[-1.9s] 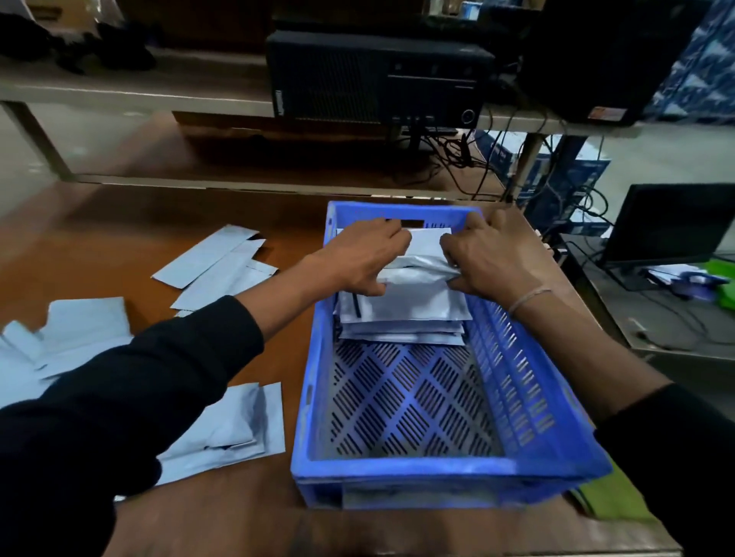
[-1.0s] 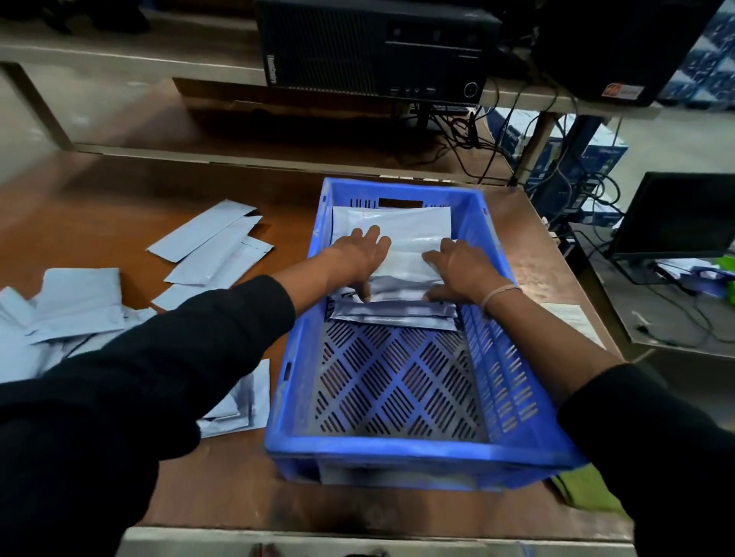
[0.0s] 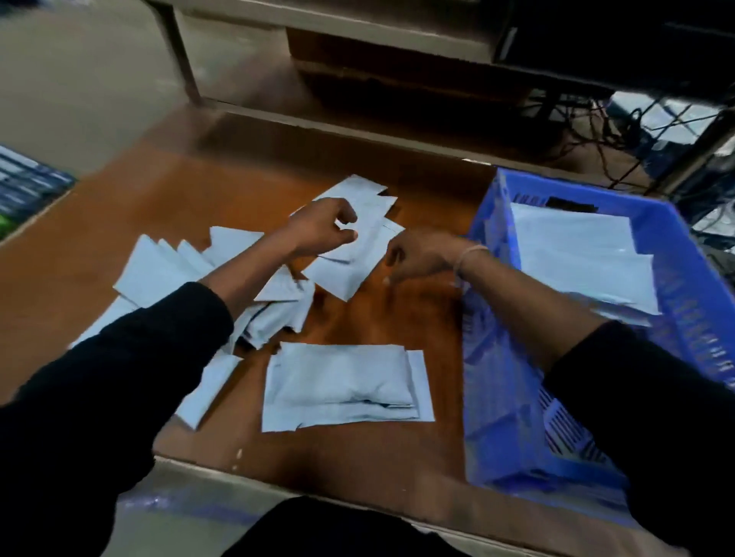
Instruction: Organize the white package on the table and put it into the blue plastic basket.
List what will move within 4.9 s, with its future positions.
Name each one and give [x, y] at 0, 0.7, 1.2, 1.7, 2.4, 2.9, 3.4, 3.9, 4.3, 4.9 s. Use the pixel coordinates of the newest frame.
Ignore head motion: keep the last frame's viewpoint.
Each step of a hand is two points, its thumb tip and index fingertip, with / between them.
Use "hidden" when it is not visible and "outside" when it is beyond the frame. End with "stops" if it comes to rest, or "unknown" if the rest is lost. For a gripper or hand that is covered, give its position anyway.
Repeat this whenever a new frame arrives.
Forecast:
white package: [363, 225] [359, 226] [327, 212] [310, 210] [353, 200] [424, 205] [645, 251] [602, 359] [578, 384] [581, 371]
white package: [350, 264] [350, 264] [363, 259] [381, 257] [370, 212] [419, 215] [626, 259] [589, 361] [568, 381] [576, 365]
left hand: [356, 235]/[354, 220] [320, 216]/[320, 208] [329, 205]/[324, 198] [306, 200]/[304, 190] [369, 199]/[361, 179] [424, 217]/[452, 162] [637, 252]/[625, 216] [603, 356]/[613, 327] [550, 351]/[546, 333] [548, 415]/[559, 361]
right hand: [385, 277]/[394, 265] [374, 235]/[377, 234] [367, 225]/[374, 241] [388, 230]/[421, 222] [403, 205]/[410, 200] [474, 195]/[499, 134] [716, 254]/[717, 224] [665, 372]/[667, 348] [629, 377]/[634, 360] [612, 404]/[599, 358]

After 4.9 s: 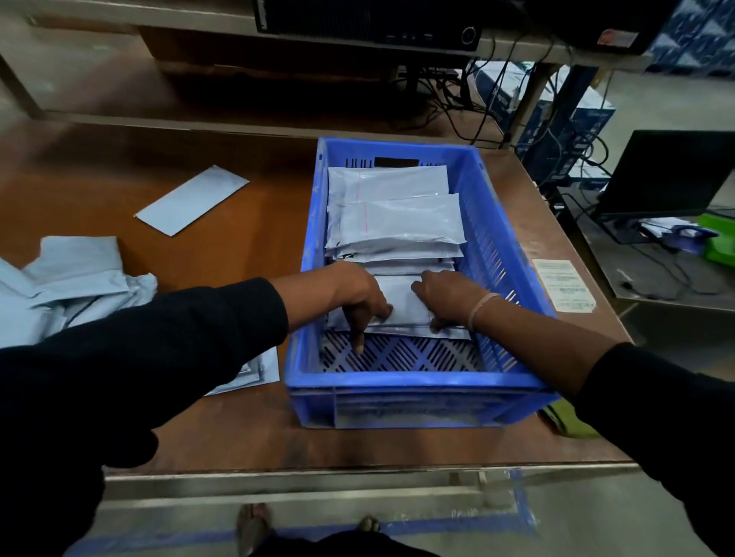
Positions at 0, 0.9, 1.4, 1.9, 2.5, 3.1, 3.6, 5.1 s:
white package: [400, 306] [382, 307] stops
white package: [400, 302] [379, 302] stops
padded white package: [245, 370] [245, 370] [220, 357] [176, 281] [129, 274] [154, 265] [172, 261] [350, 150]
stack of white packages: [260, 373] [260, 373] [260, 373] [260, 373] [216, 372] [201, 320] [220, 267] [350, 140]
left hand: [369, 350]/[390, 302] [205, 247]/[210, 236] [168, 381]/[184, 331] [140, 279]/[134, 291] [79, 255]/[111, 276] [106, 248]/[130, 252] [130, 249]/[162, 244] [299, 177]/[316, 127]
right hand: [436, 329]/[425, 292] [200, 278]/[225, 271] [212, 373]/[211, 325] [215, 325]/[246, 300] [216, 356]/[212, 339] [180, 269]/[167, 268] [207, 225]/[214, 210] [401, 152]/[389, 119]

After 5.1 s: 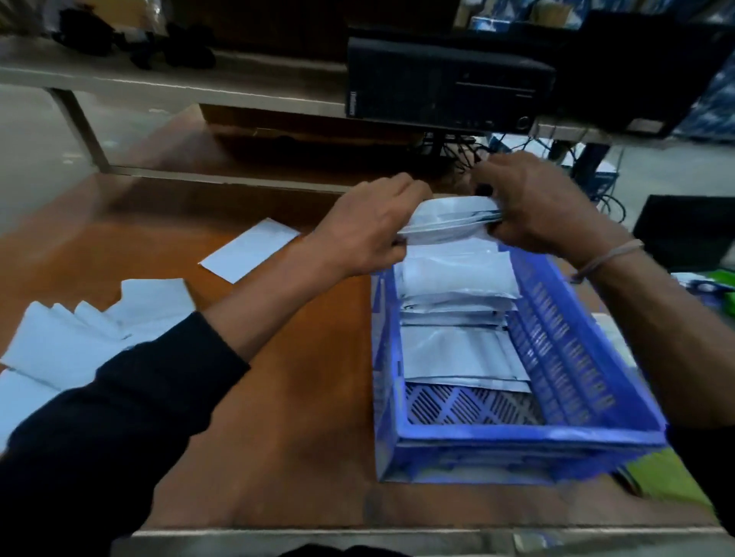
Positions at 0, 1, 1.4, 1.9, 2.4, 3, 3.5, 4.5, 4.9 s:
padded white package: [448, 221] [469, 350] [469, 352] [455, 345] stops
stack of white packages: [448, 212] [472, 349] [471, 350] [460, 347] stops
white package: [155, 304] [155, 304] [155, 304] [155, 304] [155, 304] [169, 276] [93, 258] [212, 255] [272, 229]
white package with black stripe: hidden hidden hidden hidden hidden [171, 337] [162, 334] [243, 247] [286, 232]
left hand: [403, 242]/[420, 202] [433, 383]/[449, 326] [450, 380]/[448, 331] [329, 281]/[322, 266] [167, 288]/[166, 283] [120, 264]/[113, 275] [74, 252]/[73, 243] [197, 235]/[210, 228] [289, 256]/[272, 211]
right hand: [490, 223]/[480, 196] [494, 382]/[489, 322] [513, 377]/[494, 328] [375, 263]/[378, 251] [209, 306]/[224, 305] [182, 280]/[188, 278] [157, 300]/[177, 309] [257, 256]/[268, 249] [304, 248]/[330, 243]

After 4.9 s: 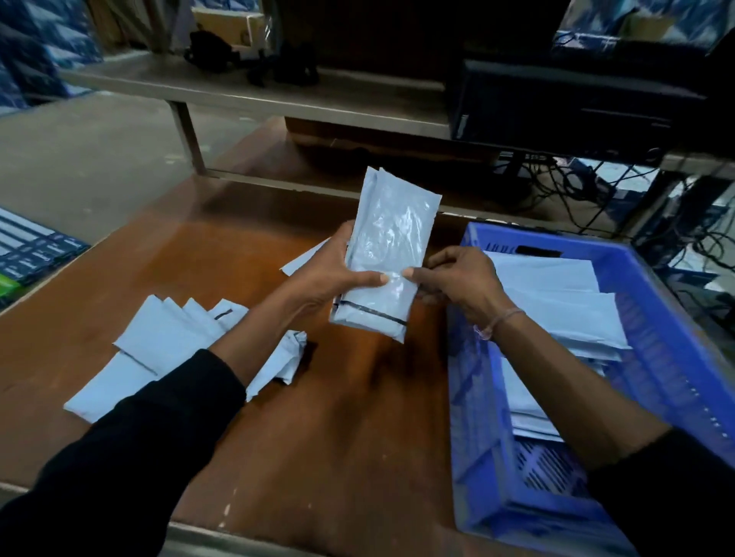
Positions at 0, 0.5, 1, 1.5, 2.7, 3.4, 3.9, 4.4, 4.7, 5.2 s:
white package: [373, 250] [534, 251] [577, 383] [562, 381] hidden hidden hidden hidden hidden hidden
white package with black stripe: [388, 255] [536, 261] [580, 376] [569, 376] [581, 380] stops
padded white package: [163, 336] [163, 336] [163, 336] [163, 336] [163, 336] [168, 352] [148, 315] [118, 333] [104, 348] [180, 308]
white package: hidden hidden hidden hidden hidden [169, 314] [169, 314] [200, 351] [189, 350] [236, 256]
left hand: [389, 280]/[373, 231] [495, 278]/[541, 217] [550, 356]/[522, 329] [543, 383]/[531, 347] [293, 316]/[290, 309] [161, 344]/[149, 359] [152, 314]/[159, 316] [113, 319]/[115, 324] [96, 338]/[83, 348] [174, 295]/[175, 293]
right hand: [405, 273]/[427, 269] [583, 262]/[607, 205] [628, 374]/[660, 339] [601, 367]/[627, 353] [323, 320]/[332, 320] [189, 352]/[212, 341] [185, 318]/[193, 313] [178, 331]/[201, 322] [171, 342]/[190, 309] [251, 245]/[262, 232]

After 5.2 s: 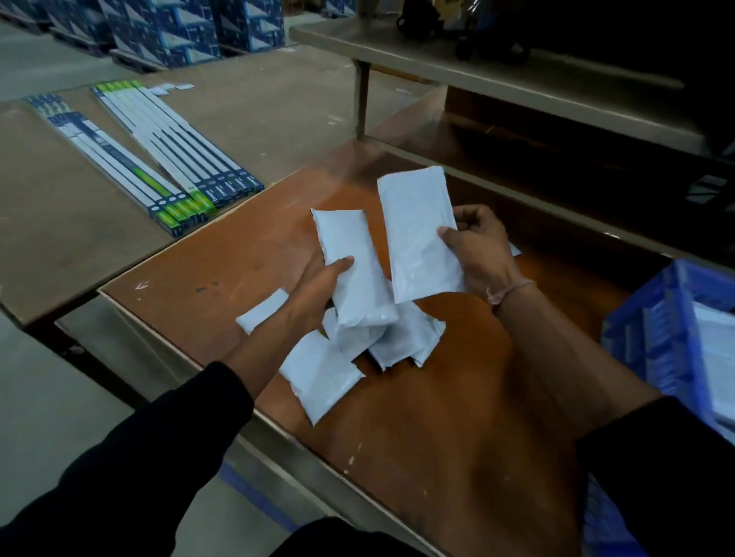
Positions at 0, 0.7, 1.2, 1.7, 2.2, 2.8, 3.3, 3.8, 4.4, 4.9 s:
padded white package: [355, 268] [517, 267] [689, 295] outside outside outside [723, 437] stops
white package: [420, 233] [544, 275] [700, 311] outside outside outside [723, 433] stops
white package with black stripe: [396, 333] [396, 333] [396, 333] [396, 333] [396, 333] [396, 333] [396, 333] [396, 333] [397, 299] [413, 258]
white package: hidden hidden hidden hidden hidden [436, 339] [436, 339] [436, 339] [423, 339] [446, 264]
left hand: [353, 255]/[349, 252] [548, 296]/[545, 250] [683, 306]/[721, 270] outside outside outside [588, 331]/[582, 310] [419, 283]/[419, 271] [377, 266]/[375, 258] [414, 244]/[411, 243]
right hand: [439, 226]/[450, 215] [592, 286]/[640, 268] outside outside outside outside [705, 339]/[724, 349] [441, 319]/[449, 316] [408, 310]/[417, 306] [431, 274]/[446, 272]

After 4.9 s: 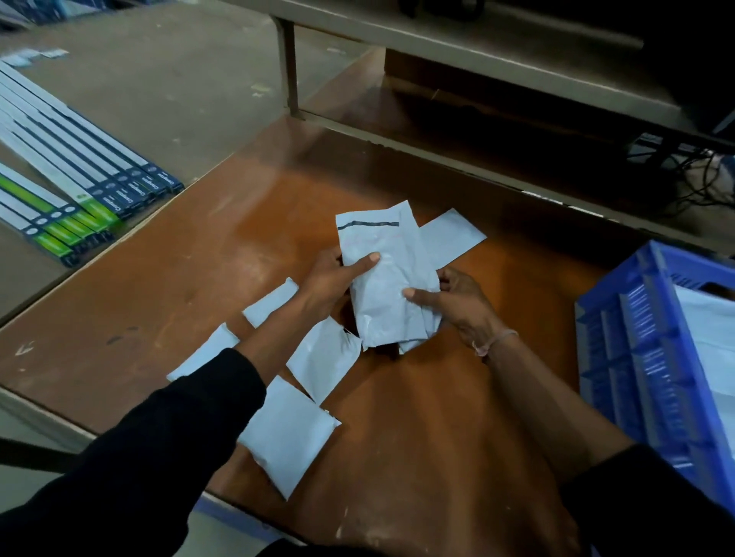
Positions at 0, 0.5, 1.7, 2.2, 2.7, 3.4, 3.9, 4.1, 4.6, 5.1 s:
white package with black stripe: [381, 278] [371, 276] [330, 266] [339, 267] [400, 267] [716, 360] outside outside outside outside
white package: [418, 276] [407, 235] [348, 263] [352, 266] [411, 266] [697, 354] outside outside outside outside
flat white package: [448, 238] [448, 238] [423, 228] [364, 248] [423, 256] [681, 340] outside outside outside outside
left hand: [379, 256]/[375, 252] [354, 242]/[358, 241] [344, 246]/[327, 241] [335, 222]/[348, 239] [419, 259]/[392, 220] [701, 353]/[701, 283] outside outside outside [722, 354]/outside
right hand: [403, 291]/[417, 282] [435, 253]/[431, 249] [419, 251]/[418, 248] [388, 288]/[382, 278] [456, 261]/[475, 253] outside outside outside outside outside

